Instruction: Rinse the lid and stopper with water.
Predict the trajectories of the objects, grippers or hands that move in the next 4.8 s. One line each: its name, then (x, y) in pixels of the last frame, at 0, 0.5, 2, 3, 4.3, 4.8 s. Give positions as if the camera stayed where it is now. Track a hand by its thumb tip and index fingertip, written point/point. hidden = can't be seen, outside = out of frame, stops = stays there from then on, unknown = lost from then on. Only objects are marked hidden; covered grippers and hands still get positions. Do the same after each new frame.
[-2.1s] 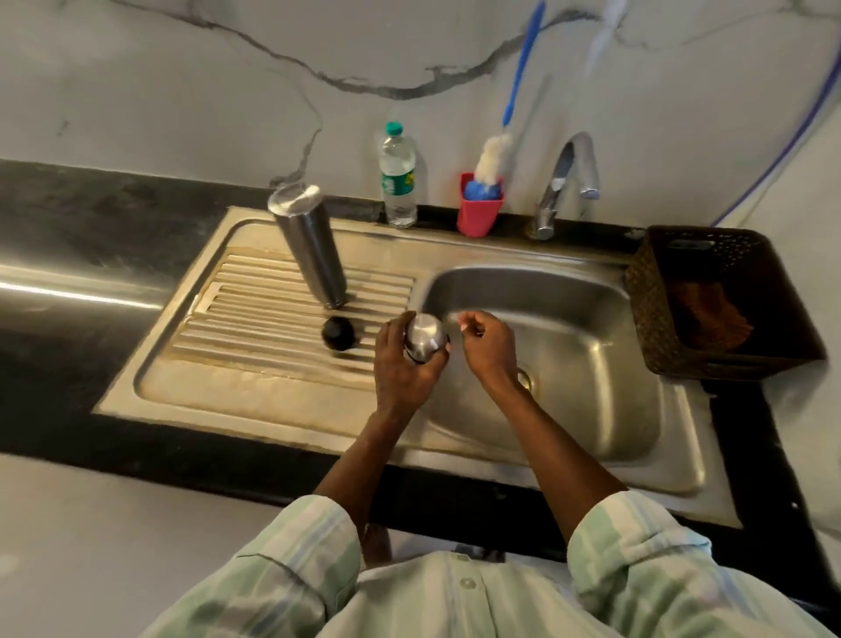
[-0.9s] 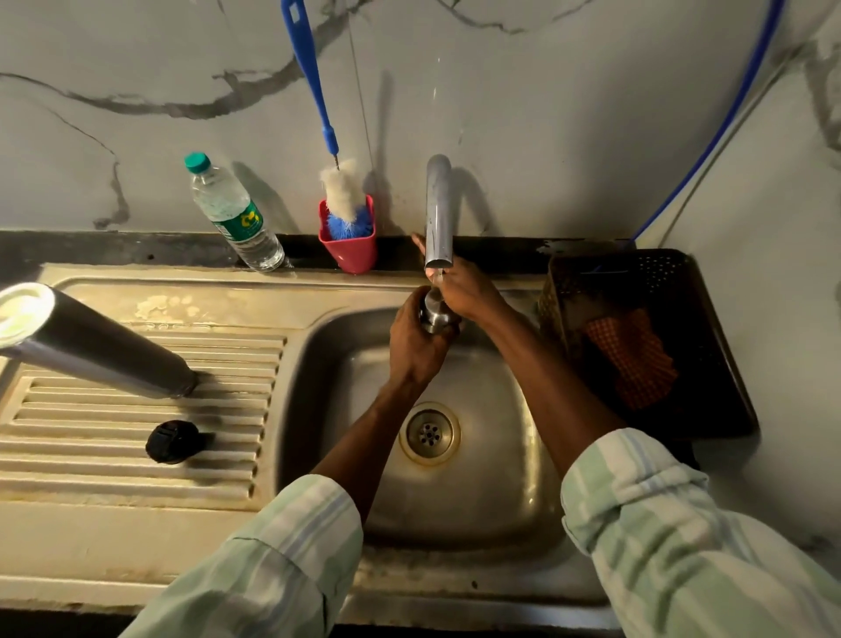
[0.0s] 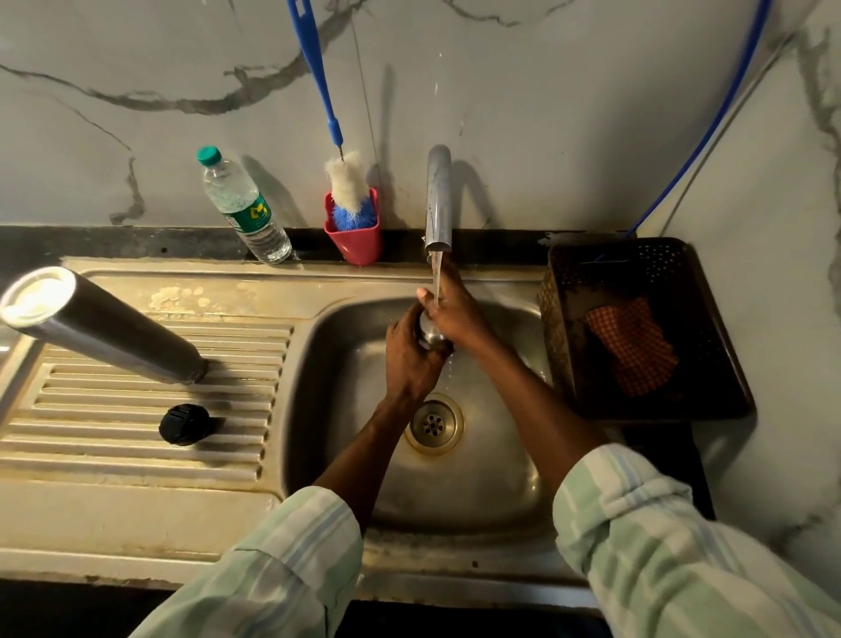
steel thermos lid: (432, 332) (438, 336) (427, 312) (443, 321) stops
left hand: (454, 341)/(425, 304) (457, 357)/(434, 322) (417, 305)/(435, 306) (411, 319)/(421, 316) (413, 323)/(430, 320) (403, 328)/(413, 326)
right hand: (418, 292)/(433, 248) (441, 314)/(435, 318) (431, 329)/(420, 308) (420, 346)/(440, 308) stops

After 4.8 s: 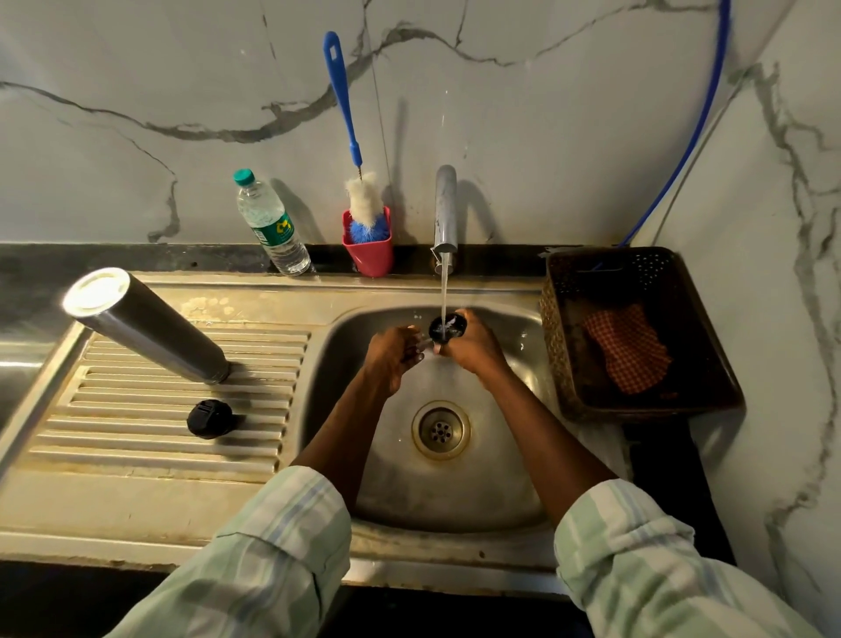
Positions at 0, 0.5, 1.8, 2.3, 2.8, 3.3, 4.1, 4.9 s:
steel thermos lid: (447, 329) (440, 331) (441, 328) (438, 343) (448, 341) (452, 338) (460, 348) (458, 393)
left hand: (413, 333)/(422, 331) (408, 338)/(418, 336) (412, 336)/(423, 334) (416, 330)/(423, 329) (418, 311)/(420, 281) (423, 287)/(439, 258) (410, 394)/(416, 366) (391, 414)/(394, 381)
right hand: (431, 350)/(450, 316) (427, 352)/(442, 322) (428, 354)/(443, 320) (428, 327)/(433, 344) (444, 322)/(435, 336) (433, 340)/(456, 326) (446, 360)/(474, 322) (449, 405)/(472, 367)

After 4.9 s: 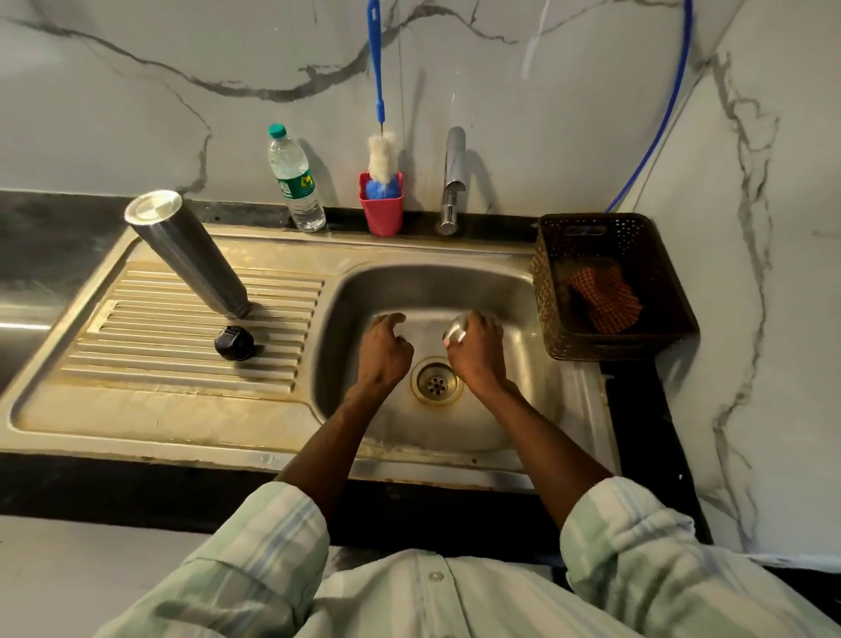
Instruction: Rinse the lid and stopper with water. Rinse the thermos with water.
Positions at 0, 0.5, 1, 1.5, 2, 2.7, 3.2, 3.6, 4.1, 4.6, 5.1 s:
steel thermos lid: (457, 330) (333, 333) (179, 359) (187, 357) stops
steel thermos body: (189, 255) (189, 255) (189, 255) (189, 255) (189, 247) (366, 265) (478, 294) (455, 290) (448, 281) stops
left hand: (398, 341)/(401, 316) (282, 348)/(297, 336) (122, 353)/(130, 334) (144, 326)/(140, 292) (213, 266)/(171, 224) (353, 255)/(347, 259) (423, 249)/(422, 254) (449, 208)/(443, 212) (426, 219)/(432, 225) (431, 242)/(438, 240) (421, 230)/(431, 229)
right hand: (450, 336)/(471, 305) (313, 348)/(341, 313) (163, 377)/(182, 323) (161, 335)/(195, 302) (248, 288)/(257, 267) (403, 260)/(408, 261) (452, 272)/(477, 246) (434, 276)/(455, 246) (427, 273)/(448, 244) stops

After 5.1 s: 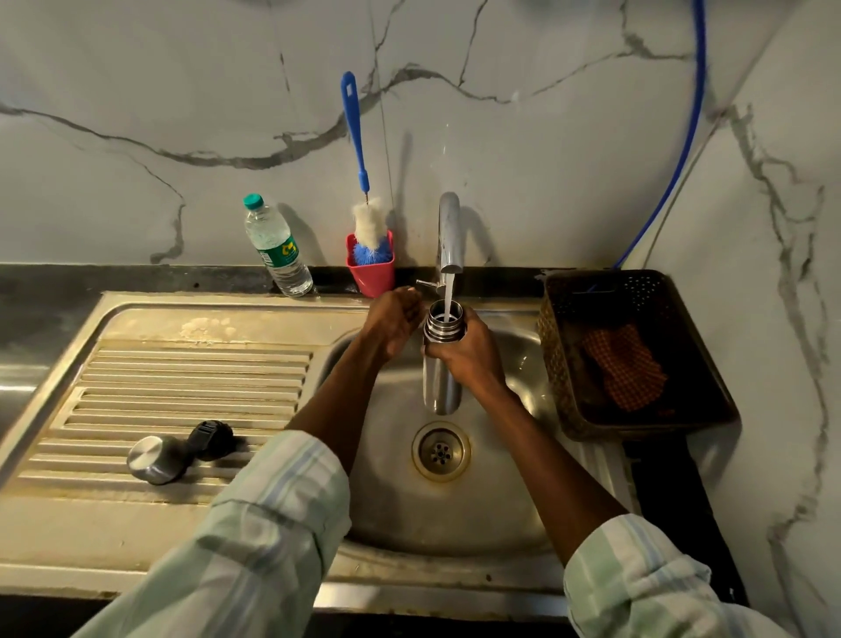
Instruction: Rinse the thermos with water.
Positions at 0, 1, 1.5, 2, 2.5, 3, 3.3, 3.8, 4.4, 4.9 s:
steel thermos body: (443, 358) (450, 352) (452, 362) (452, 368) (456, 373) (454, 387) (451, 409) (448, 407) (448, 389) (431, 431)
left hand: (416, 299)/(426, 297) (415, 356)/(435, 342) (411, 394)/(438, 356) (419, 413)/(441, 370) (417, 415)/(441, 366) (415, 411)/(438, 360) (416, 406)/(437, 363) (415, 405)/(440, 370) (417, 406)/(444, 376) (453, 414)/(444, 409)
right hand: (421, 349)/(442, 311) (426, 349)/(456, 314) (426, 362)/(464, 325) (430, 362)/(466, 327) (432, 372)/(469, 335) (429, 383)/(464, 352) (426, 394)/(458, 363) (422, 397)/(455, 364) (427, 386)/(461, 360) (447, 362)/(462, 380)

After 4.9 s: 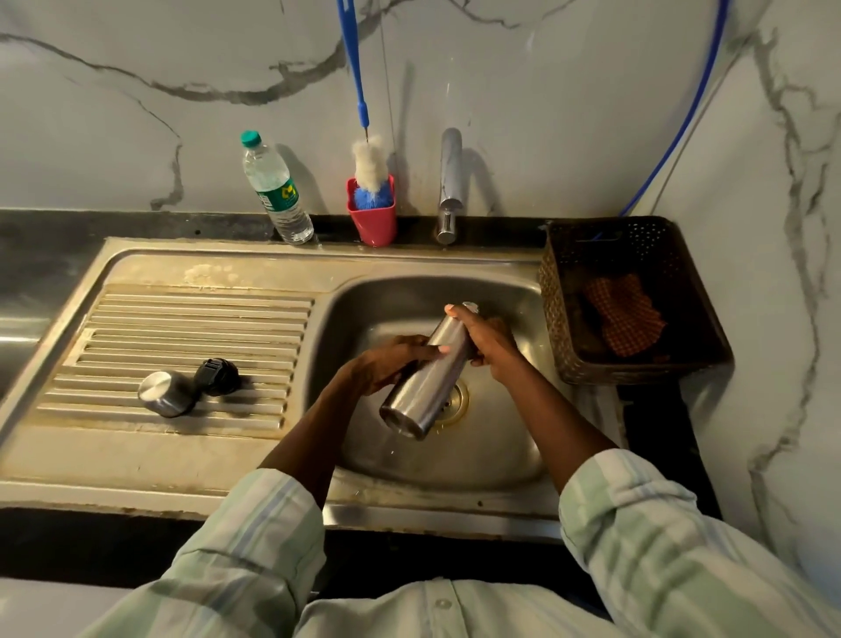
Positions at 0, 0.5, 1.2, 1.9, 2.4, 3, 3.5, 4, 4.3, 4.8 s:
steel thermos body: (430, 372) (429, 368) (460, 300) (455, 296) (458, 288) (449, 293) (449, 293) (442, 295) (448, 262) (447, 293)
left hand: (451, 354)/(442, 353) (422, 347)/(431, 353) (458, 211)/(454, 218) (429, 223)/(432, 218) (470, 264)/(456, 238) (463, 263)/(431, 240) (463, 266)/(445, 240) (447, 250)/(427, 228) (474, 250)/(438, 227) (447, 251)/(427, 226)
right hand: (446, 305)/(461, 326) (449, 339)/(451, 364) (472, 317)/(450, 332) (463, 305)/(439, 323) (464, 303)/(441, 316) (470, 254)/(447, 266) (462, 230)/(445, 234) (433, 286)/(441, 255) (429, 278)/(453, 254) (423, 290)/(426, 252)

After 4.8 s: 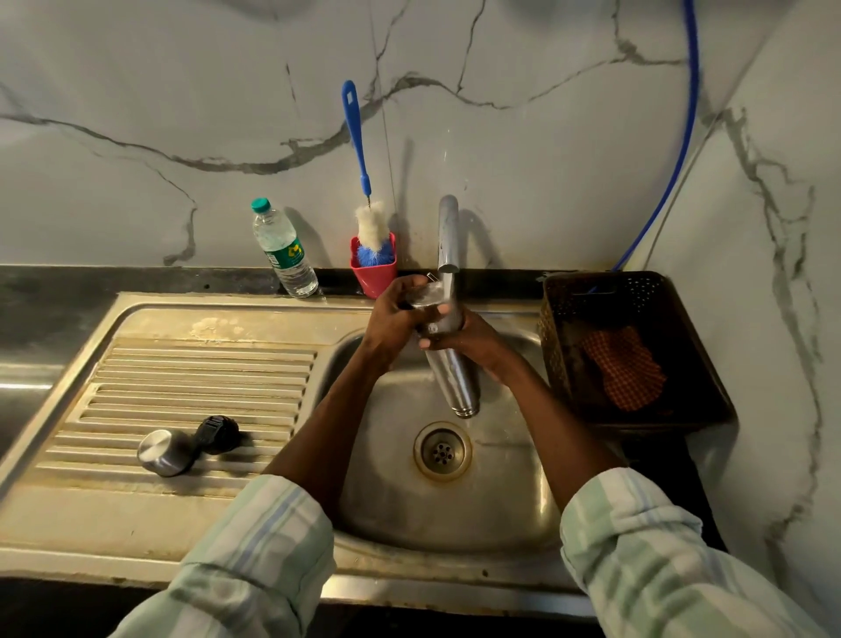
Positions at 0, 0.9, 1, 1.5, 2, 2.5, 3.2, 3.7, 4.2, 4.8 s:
steel thermos body: (447, 350) (425, 341) (427, 344) (444, 354) (422, 342) (432, 339) (445, 345) (447, 347) (454, 361) (451, 381)
left hand: (446, 310)/(426, 285) (386, 365)/(395, 367) (405, 383)/(415, 378) (457, 352)/(442, 338) (416, 322)/(415, 335) (399, 343)/(427, 342) (409, 335)/(418, 335) (438, 290)/(452, 283) (427, 354)/(441, 328) (458, 405)/(441, 359)
right hand: (423, 347)/(426, 310) (423, 303)/(457, 287) (420, 309)/(448, 289) (417, 295)/(435, 281) (427, 335)/(452, 326) (411, 332)/(457, 295) (413, 332)/(474, 282) (417, 337)/(472, 288) (426, 352)/(478, 298) (417, 399)/(462, 341)

